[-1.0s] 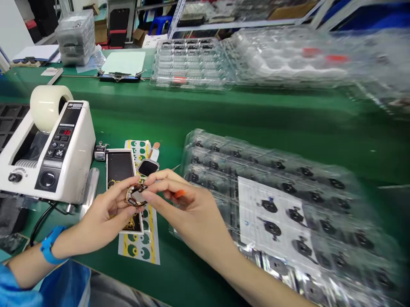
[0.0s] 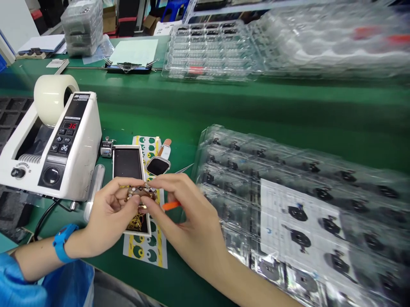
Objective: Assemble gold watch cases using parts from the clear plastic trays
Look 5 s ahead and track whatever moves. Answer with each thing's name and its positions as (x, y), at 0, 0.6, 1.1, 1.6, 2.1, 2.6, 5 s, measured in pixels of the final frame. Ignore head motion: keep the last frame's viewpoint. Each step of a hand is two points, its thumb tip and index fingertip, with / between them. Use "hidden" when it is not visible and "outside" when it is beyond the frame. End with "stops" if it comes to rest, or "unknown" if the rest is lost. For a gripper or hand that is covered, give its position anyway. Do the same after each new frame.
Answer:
gold watch case: (142, 195) (134, 196) (141, 200) (139, 203) (138, 199) (134, 209) (152, 213)
orange plastic stick: (172, 206) (196, 254) (183, 222) (180, 221) (176, 219) (182, 233) (190, 228)
left hand: (151, 196)/(145, 187) (136, 195)/(136, 198) (152, 205)/(147, 193) (149, 209)/(149, 197) (148, 206)/(142, 197) (145, 212)/(136, 207) (39, 220)/(39, 245)
right hand: (149, 194)/(149, 193) (154, 219)/(144, 221) (151, 200)/(146, 201) (147, 205)/(144, 203) (146, 202)/(144, 201) (152, 208)/(146, 216) (165, 220)/(153, 227)

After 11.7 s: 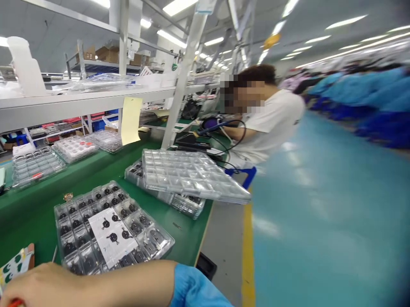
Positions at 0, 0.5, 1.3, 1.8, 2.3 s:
orange plastic stick: (14, 303) outside outside outside outside

